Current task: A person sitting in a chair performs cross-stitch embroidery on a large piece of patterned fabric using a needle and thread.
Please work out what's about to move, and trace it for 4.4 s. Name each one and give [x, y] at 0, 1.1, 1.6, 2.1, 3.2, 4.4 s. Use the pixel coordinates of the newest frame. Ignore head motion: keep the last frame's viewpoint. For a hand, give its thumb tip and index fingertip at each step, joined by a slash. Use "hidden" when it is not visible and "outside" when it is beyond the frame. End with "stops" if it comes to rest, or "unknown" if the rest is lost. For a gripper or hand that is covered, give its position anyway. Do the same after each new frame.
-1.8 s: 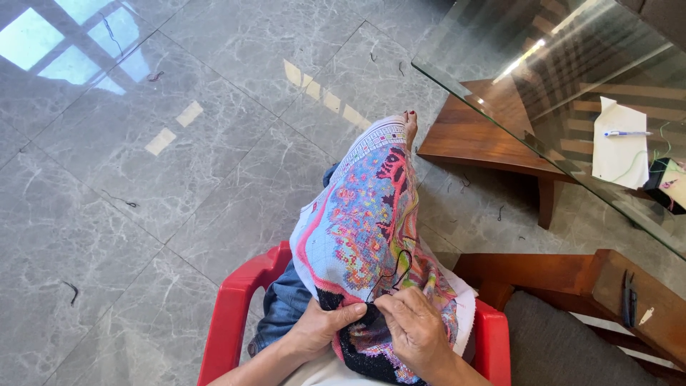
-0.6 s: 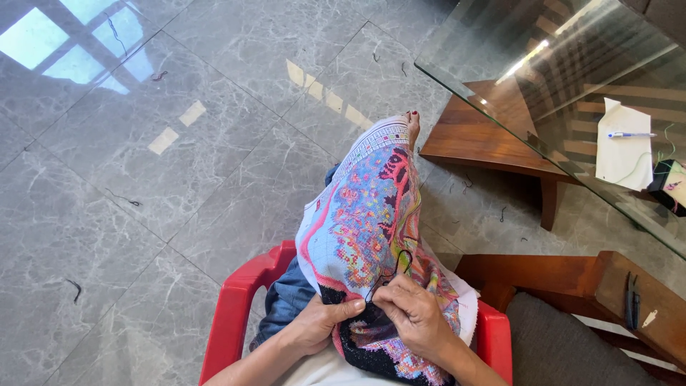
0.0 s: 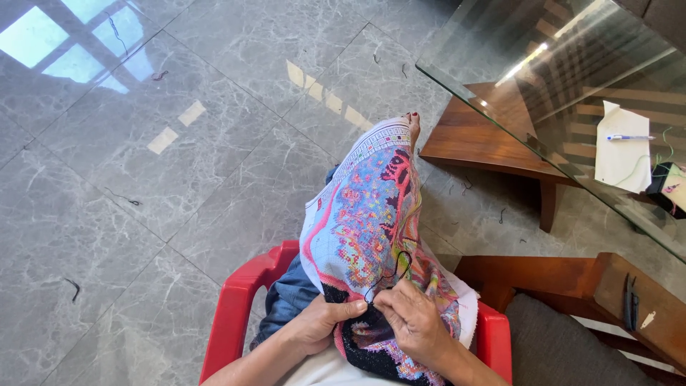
needle with black thread: [372, 300] [383, 289] [446, 343] hidden [382, 302] [377, 305]
left hand: [367, 306]/[375, 287] [379, 320]/[376, 284] [369, 314]/[368, 277] [370, 316]/[371, 281] [369, 320]/[371, 288] [366, 311]/[372, 289]
right hand: [377, 303]/[376, 302] [374, 314]/[369, 308] outside unknown

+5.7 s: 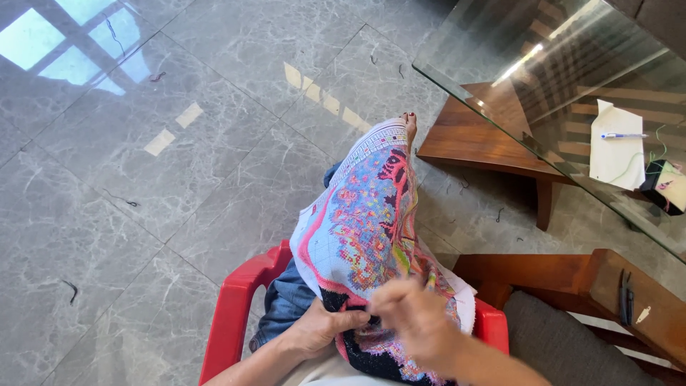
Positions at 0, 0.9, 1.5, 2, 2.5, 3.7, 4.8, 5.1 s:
left hand: [373, 318]/[378, 295] [364, 308]/[367, 277] [366, 309]/[366, 281] [369, 308]/[370, 289] [365, 304]/[369, 284] [365, 303]/[364, 286] [371, 316]/[372, 285] [375, 318]/[374, 284]
right hand: [391, 304]/[381, 299] [390, 311]/[382, 298] [386, 305]/[378, 297] [389, 308]/[377, 298] [383, 307]/[381, 297] [377, 303]/[378, 301] [375, 304]/[378, 307] [371, 311]/[364, 305]

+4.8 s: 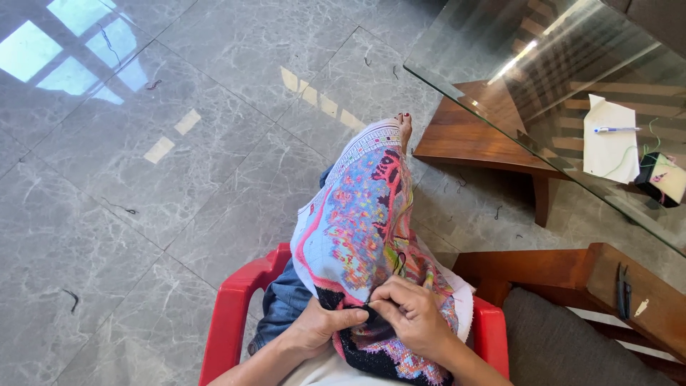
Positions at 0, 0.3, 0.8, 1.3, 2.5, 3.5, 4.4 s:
needle with black thread: [369, 302] [376, 287] [431, 343] [462, 295] [375, 296] [368, 301] [374, 303]
right hand: [372, 304]/[374, 307] [367, 311]/[361, 305] [437, 349]/[435, 346] [504, 356]/[486, 332] [381, 306]/[373, 300] [372, 298]/[373, 303] [379, 298]/[377, 301]

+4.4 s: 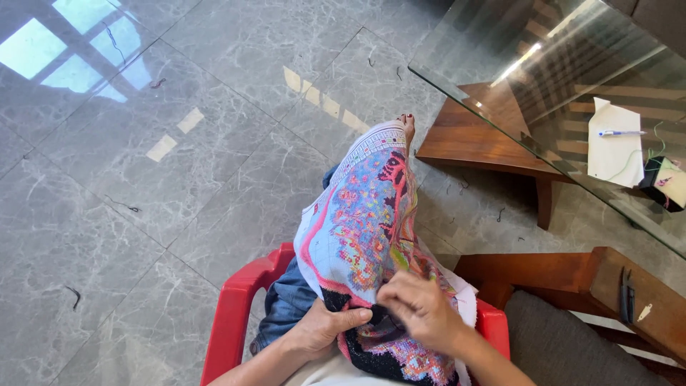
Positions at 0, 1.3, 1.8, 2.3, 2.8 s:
needle with black thread: [378, 302] [408, 281] [371, 296] stops
left hand: [369, 314]/[374, 290] [360, 303]/[363, 274] [361, 305]/[364, 276] [360, 307]/[364, 279] [363, 306]/[359, 296]
right hand: [383, 297]/[381, 300] [430, 291]/[421, 285] [380, 305]/[374, 294] stops

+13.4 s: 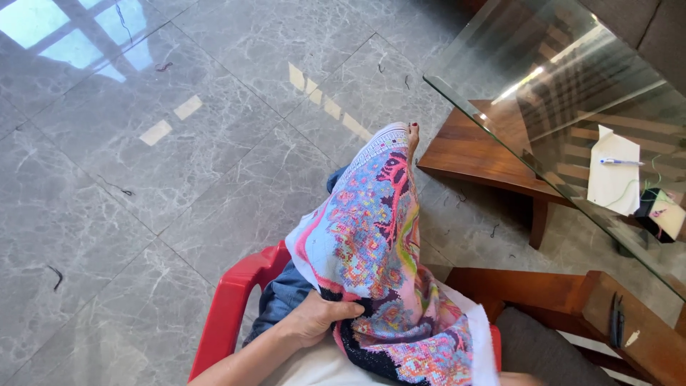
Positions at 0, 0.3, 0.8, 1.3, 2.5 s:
needle with black thread: hidden hidden hidden [460, 236] [381, 296]
left hand: [362, 309]/[362, 268] [363, 314]/[363, 272] [364, 308]/[361, 283] [352, 300]/[348, 273] [365, 301]/[364, 265]
right hand: outside/[571, 374] [416, 320]/[410, 297] [398, 263]/[397, 274] [514, 208]/[506, 206] [390, 305]/[387, 291]

